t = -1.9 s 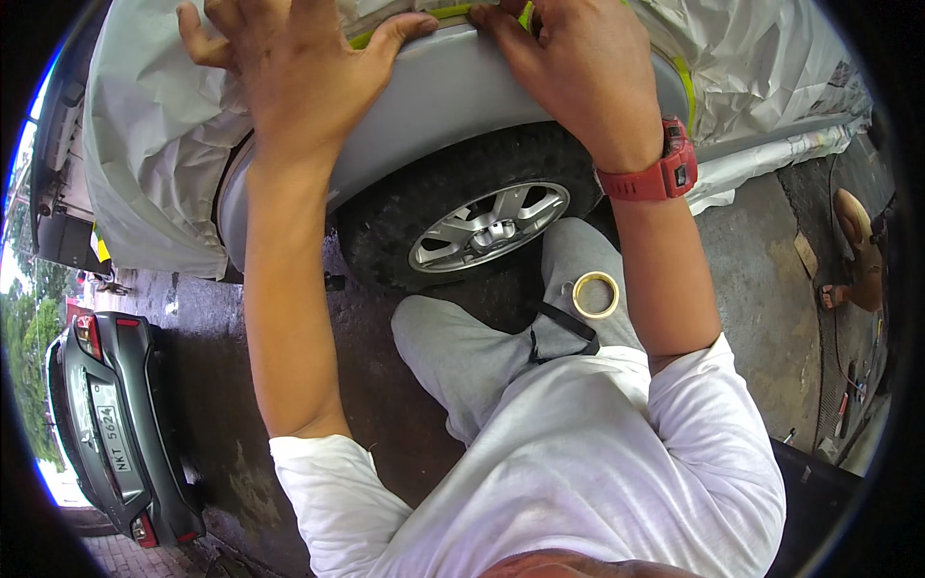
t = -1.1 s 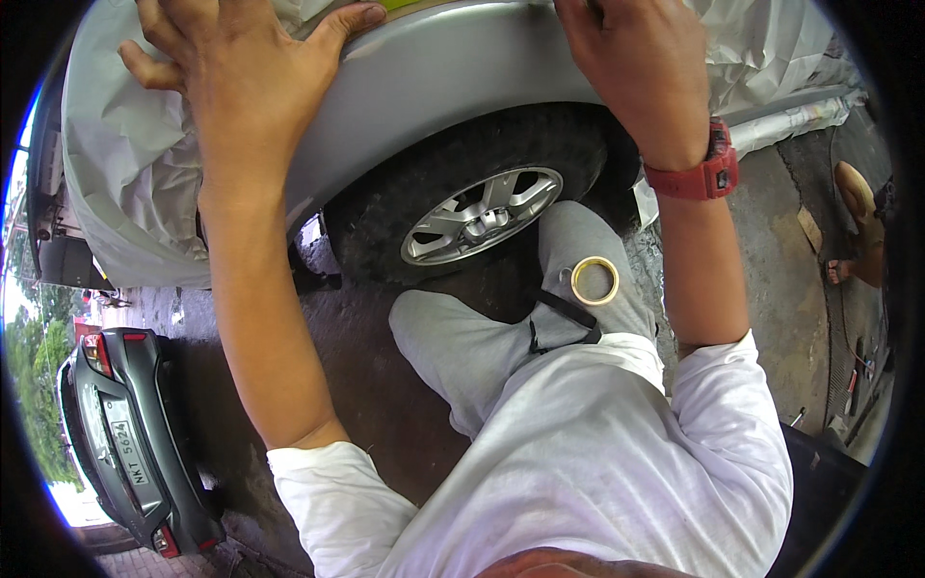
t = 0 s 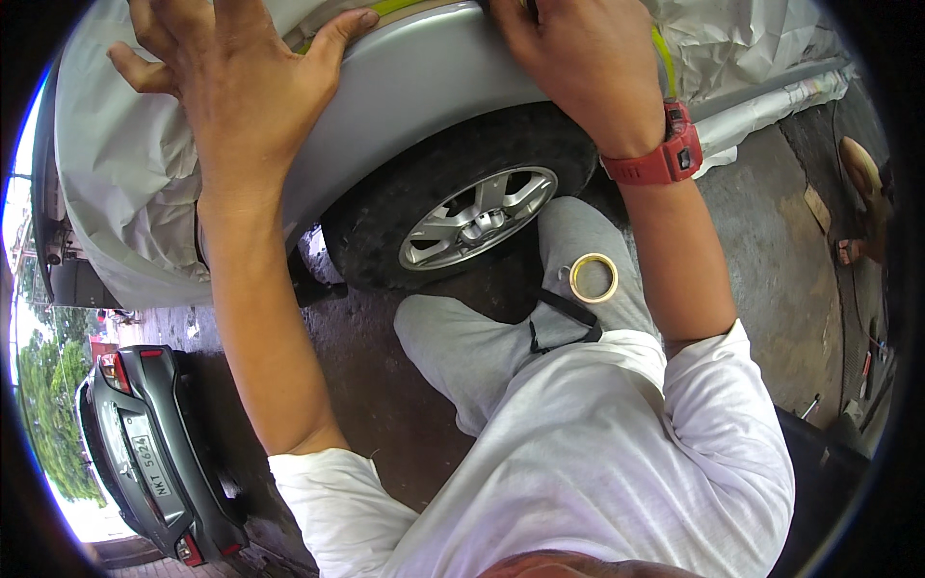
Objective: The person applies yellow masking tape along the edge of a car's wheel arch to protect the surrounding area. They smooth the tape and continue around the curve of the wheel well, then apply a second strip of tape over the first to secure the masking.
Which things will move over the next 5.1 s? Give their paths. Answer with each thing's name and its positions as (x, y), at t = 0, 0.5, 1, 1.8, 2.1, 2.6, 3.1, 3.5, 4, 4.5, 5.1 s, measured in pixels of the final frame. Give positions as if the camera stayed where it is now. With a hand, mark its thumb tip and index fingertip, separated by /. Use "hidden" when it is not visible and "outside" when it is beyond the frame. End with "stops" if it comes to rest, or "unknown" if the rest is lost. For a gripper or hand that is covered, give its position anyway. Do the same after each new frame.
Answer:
yellow masking tape roll: hidden hidden (515, 24) (601, 13) (604, 14) (601, 14) (598, 14) (598, 10) (607, 8) (687, 104) (651, 179)
left hand: (298, 10)/outside (308, 1)/outside outside outside outside outside outside outside outside outside (660, 131)/(662, 61)
right hand: outside outside (515, 42)/(513, 2) outside/(594, 2) outside/(599, 3) outside/(595, 5) outside/(591, 0) outside/(590, 0) outside/(604, 5) (710, 102)/(701, 107) (650, 206)/(666, 146)

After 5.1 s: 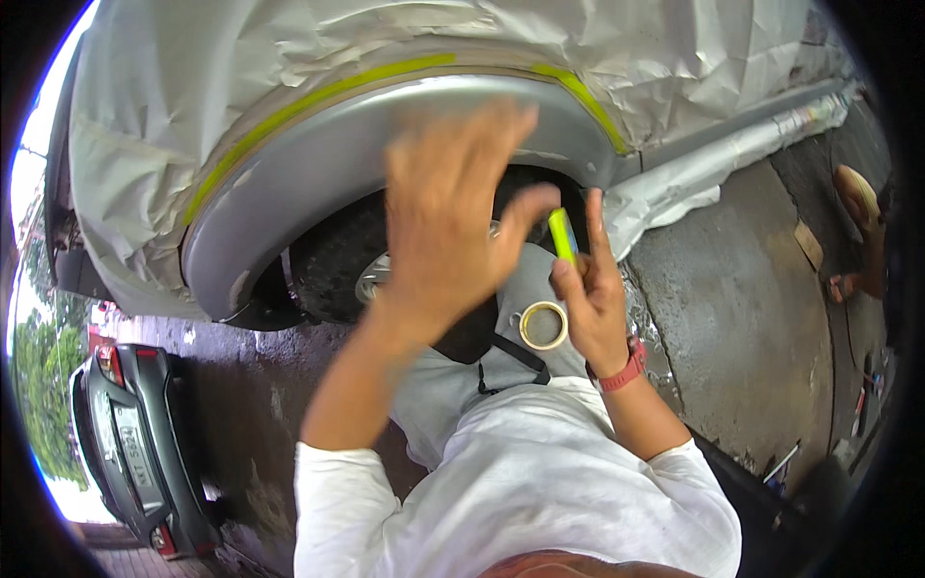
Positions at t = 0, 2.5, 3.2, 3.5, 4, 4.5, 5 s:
yellow masking tape roll: (564, 238) (490, 385) (412, 330) (324, 346) (255, 359) (157, 280) hidden
beige masking tape roll: (543, 325) (440, 422) (429, 396) stops
left hand: (547, 195)/(537, 124) (170, 239)/(164, 246) (365, 348)/(359, 323) (319, 345)/(320, 325) (252, 355)/(256, 346) (193, 323)/(195, 323) (212, 293)/(211, 293)
right hand: (559, 266)/(585, 202) (474, 406)/(474, 396) (417, 351)/(407, 324) (330, 372)/(303, 320) (270, 386)/(232, 334) (179, 289)/(174, 280) (166, 270)/(163, 268)

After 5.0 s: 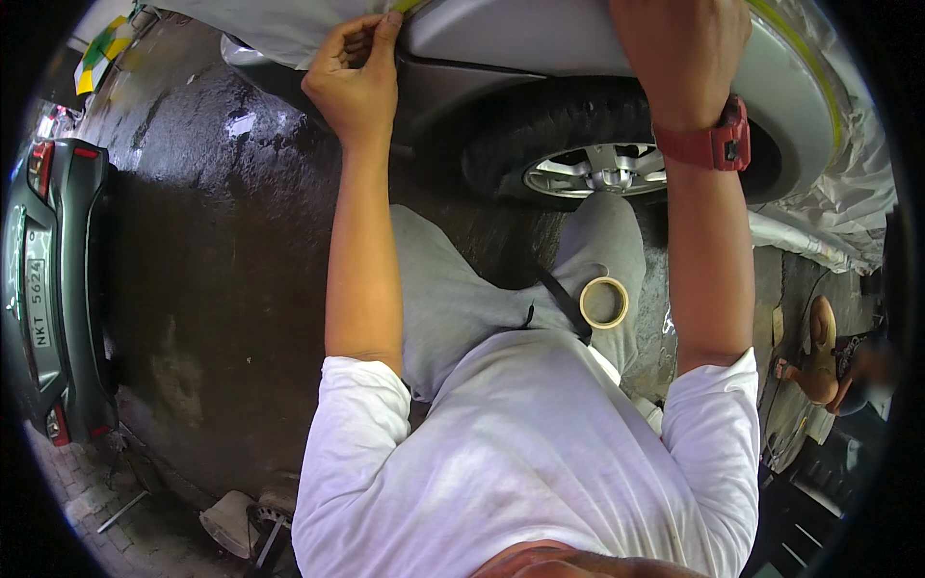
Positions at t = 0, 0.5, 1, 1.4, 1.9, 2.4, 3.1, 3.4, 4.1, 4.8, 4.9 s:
yellow masking tape roll: hidden hidden hidden hidden (678, 56) (754, 56) (830, 72) (826, 74) stops
left hand: (393, 18)/(379, 19) (390, 15)/(377, 17) (408, 10)/outside outside outside outside outside outside outside outside outside
right hand: outside outside outside outside (684, 91)/(709, 78) outside outside outside stops

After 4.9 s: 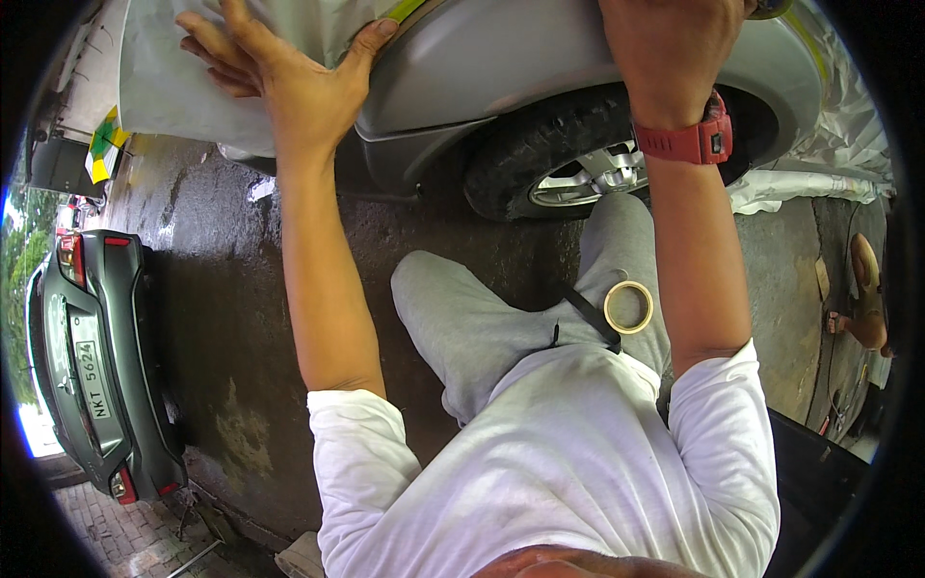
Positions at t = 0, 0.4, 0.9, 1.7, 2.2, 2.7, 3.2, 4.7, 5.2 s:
yellow masking tape roll: (770, 9) (776, 13) (777, 12) (768, 12) (782, 16) (768, 16) (764, 19) hidden (744, 9)
right hand: outside outside outside outside outside outside outside (739, 7)/outside outside

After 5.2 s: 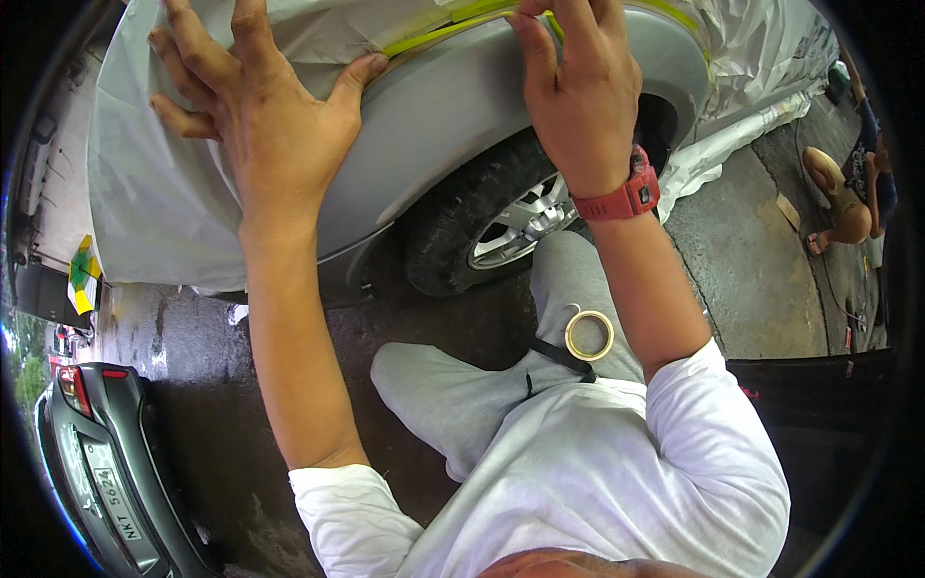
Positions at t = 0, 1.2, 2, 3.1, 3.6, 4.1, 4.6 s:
yellow masking tape roll: (555, 26) (658, 23) (654, 34) (668, 25) (675, 152) (667, 217) (652, 234)
right hand: (529, 13)/outside (520, 1)/outside (522, 1)/outside (547, 25)/(549, 7) (655, 14)/(652, 18) (641, 215)/(637, 221) (630, 238)/(627, 235)

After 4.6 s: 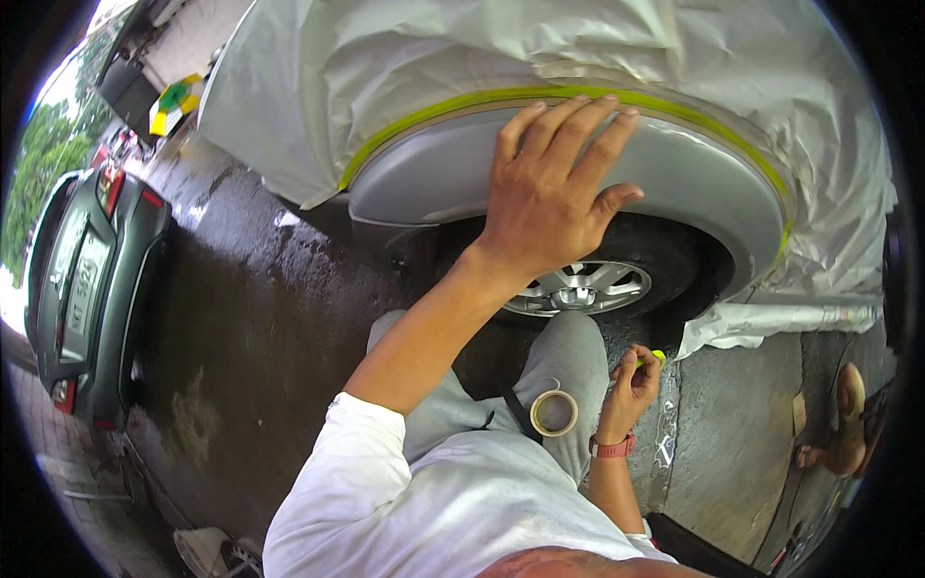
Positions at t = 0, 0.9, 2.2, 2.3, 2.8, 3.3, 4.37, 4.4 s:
yellow masking tape roll: (652, 358) (534, 333) (487, 347) (510, 320) (497, 177) (493, 88) hidden hidden
short yellow tape strip: hidden hidden (390, 268) (366, 249) (419, 237) (383, 133) (378, 150) (378, 151)
left hand: (640, 191)/(633, 113) (496, 327)/(501, 299) (363, 258)/(362, 258) (366, 261)/(361, 257) (383, 237)/(369, 224) (362, 148)/(362, 142) (378, 148)/(371, 143) (379, 146)/(371, 144)
right hand: (631, 351)/(630, 347) (526, 363)/(550, 293) (463, 390)/(459, 372) (482, 353)/(499, 314) (450, 246)/(459, 238) (406, 114)/(409, 107) (419, 113)/(427, 110) (419, 112)/(427, 110)

